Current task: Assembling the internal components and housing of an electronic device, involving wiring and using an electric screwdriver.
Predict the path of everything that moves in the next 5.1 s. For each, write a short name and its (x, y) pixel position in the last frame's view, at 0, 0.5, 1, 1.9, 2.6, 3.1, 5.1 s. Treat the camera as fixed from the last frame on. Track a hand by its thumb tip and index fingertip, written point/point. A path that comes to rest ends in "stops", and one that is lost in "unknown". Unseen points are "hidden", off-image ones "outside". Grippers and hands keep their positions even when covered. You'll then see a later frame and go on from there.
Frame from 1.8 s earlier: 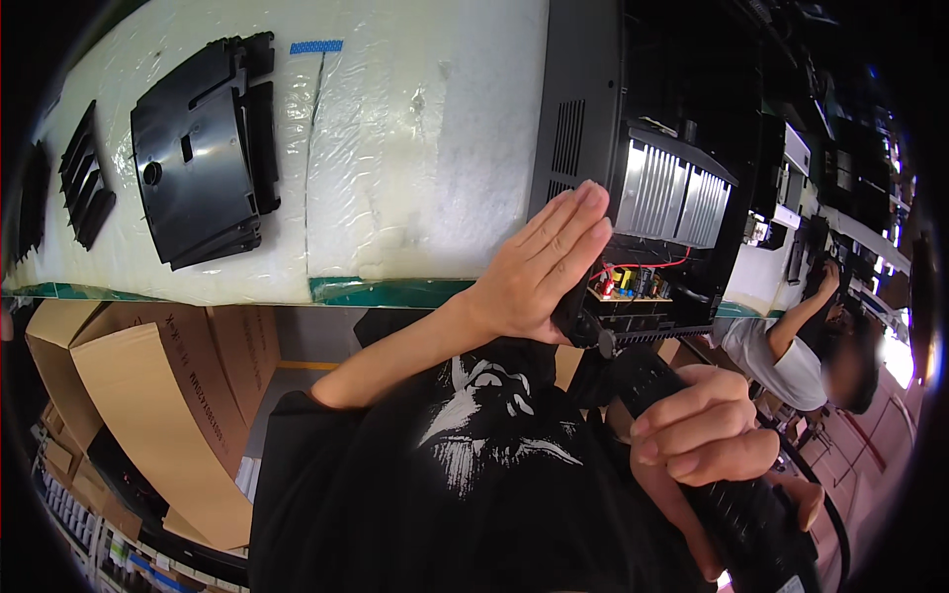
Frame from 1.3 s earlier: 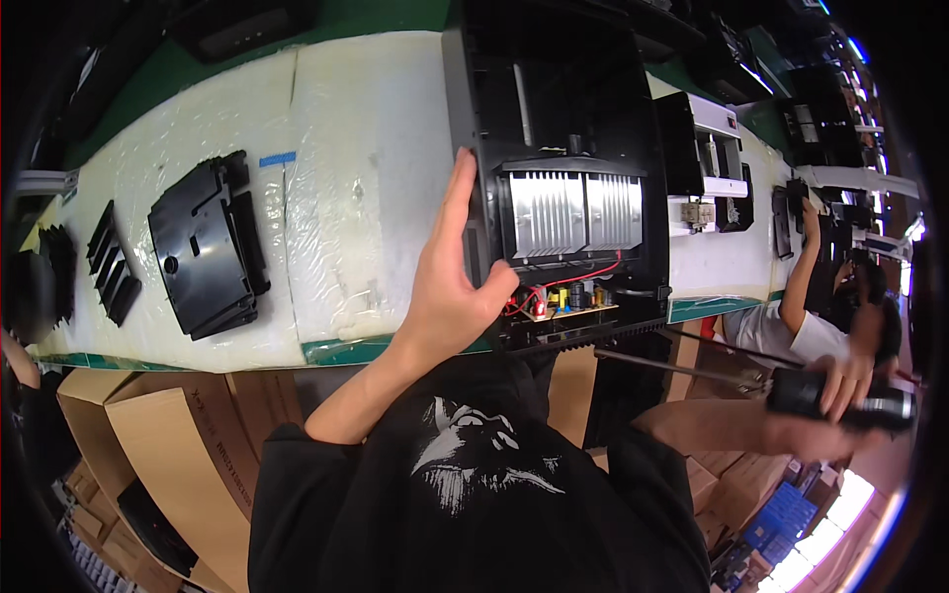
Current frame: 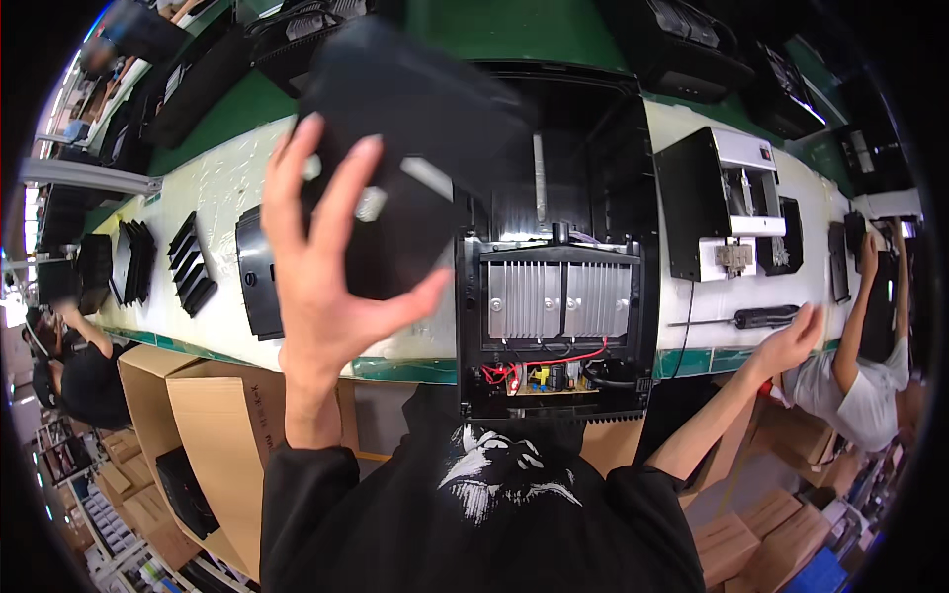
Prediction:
black device housing with heat sinks: (555, 245) (555, 245) (555, 245) (555, 245) (555, 245) (555, 245) (543, 263)
black plastic divider panel: (408, 156) (608, 161) (560, 191) (547, 203) (541, 219) (560, 223) (546, 248)
left hand: (428, 264)/(381, 145) (420, 147)/(413, 83) (423, 199)/(430, 168) (420, 209)/(423, 189) (491, 218)/(511, 200) (486, 231)/(521, 203) (450, 340)/(429, 259)
right hand: (812, 307)/(818, 304) (676, 222)/(716, 167) (628, 221)/(663, 172) (604, 221)/(640, 188) (658, 230)/(685, 202) (764, 291)/(767, 315) unknown

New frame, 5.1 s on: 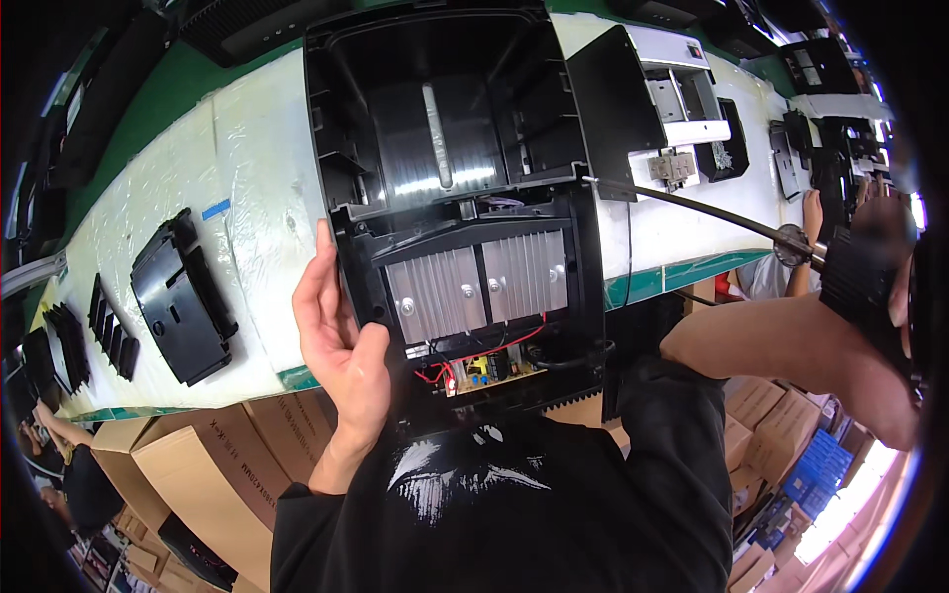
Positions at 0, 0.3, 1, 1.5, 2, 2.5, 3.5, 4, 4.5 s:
black device housing with heat sinks: (460, 215) (458, 215) (460, 214) (465, 219) (460, 206) (456, 208) (434, 224) (404, 255) (403, 265)
black electric screwdriver: hidden (849, 224) (742, 177) (736, 170) (874, 308) (833, 283) hidden hidden outside
black plastic divider panel: (460, 197) (460, 197) (467, 202) (472, 201) (465, 193) (458, 198) (435, 216) (429, 237) (430, 248)
left hand: (374, 326)/(325, 243) (377, 327)/(339, 247) (381, 332)/(344, 253) (382, 329)/(347, 249) (372, 325)/(346, 244) (341, 317)/(316, 218) (286, 280)/(316, 174) (287, 265)/(331, 171) (288, 266)/(330, 173)

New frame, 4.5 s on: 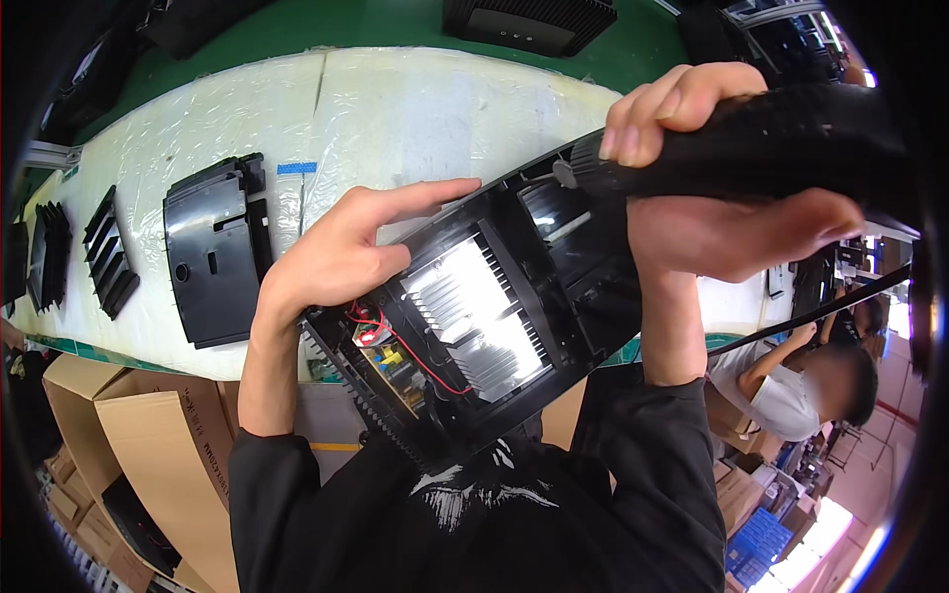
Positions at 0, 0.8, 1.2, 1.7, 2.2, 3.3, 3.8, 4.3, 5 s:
black device housing with heat sinks: (504, 289) (496, 290) (501, 271) (472, 227) (527, 237) (552, 247) (542, 250) (534, 247) (537, 240)
black electric screwdriver: (734, 148) (716, 138) (712, 100) (828, 405) (800, 388) (790, 492) (750, 442) (742, 440) (795, 472)
black plastic divider panel: (541, 282) (549, 270) (538, 260) (473, 222) (515, 219) (552, 218) (544, 214) stops
left hand: (395, 256)/(474, 185) (401, 254)/(478, 186) (403, 251)/(483, 181) (407, 125)/(504, 129) (594, 135)/(616, 175) (522, 408)/(575, 372) (516, 406)/(571, 372) (523, 409)/(573, 374) (501, 409)/(513, 377)
right hand: (863, 324)/(656, 107) (764, 277)/(600, 107) (711, 170)/(636, 56) (825, 468)/(843, 390) (797, 429)/(800, 354) (818, 537)/(834, 496) (763, 521)/(760, 433) (754, 523)/(779, 421) (800, 527)/(807, 477)

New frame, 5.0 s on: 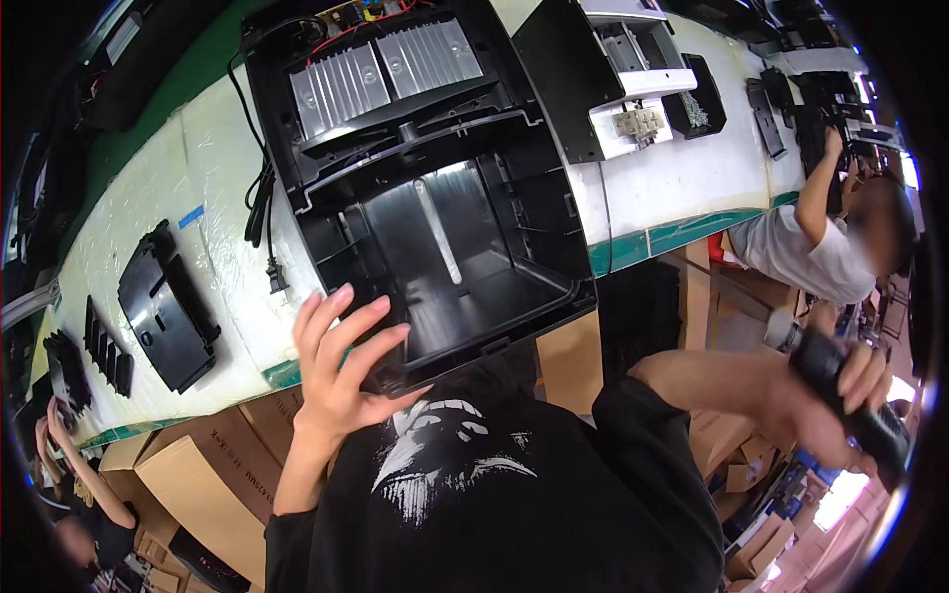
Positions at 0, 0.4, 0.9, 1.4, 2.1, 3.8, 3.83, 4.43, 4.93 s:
black device housing with heat sinks: (415, 178) (423, 174) (459, 155) (461, 154) (480, 150) (437, 142) (437, 142) (423, 136) outside
black electric screwdriver: (845, 393) (821, 244) (771, 46) (868, 393) (670, 480) (740, 172) (736, 173) (702, 164) (702, 164)
black plastic divider panel: (411, 151) (418, 151) (452, 113) (451, 107) (472, 93) (441, 139) (441, 139) (423, 136) outside
left hand: (422, 376)/(409, 340) (447, 371)/(418, 343) (482, 336)/(461, 307) (496, 336)/(474, 301) (491, 339)/(474, 305) (287, 197)/(250, 170) (297, 189)/(265, 164) (340, 226)/(319, 173) outside
right hand: (856, 477)/(863, 399) (858, 335)/(826, 211) unknown

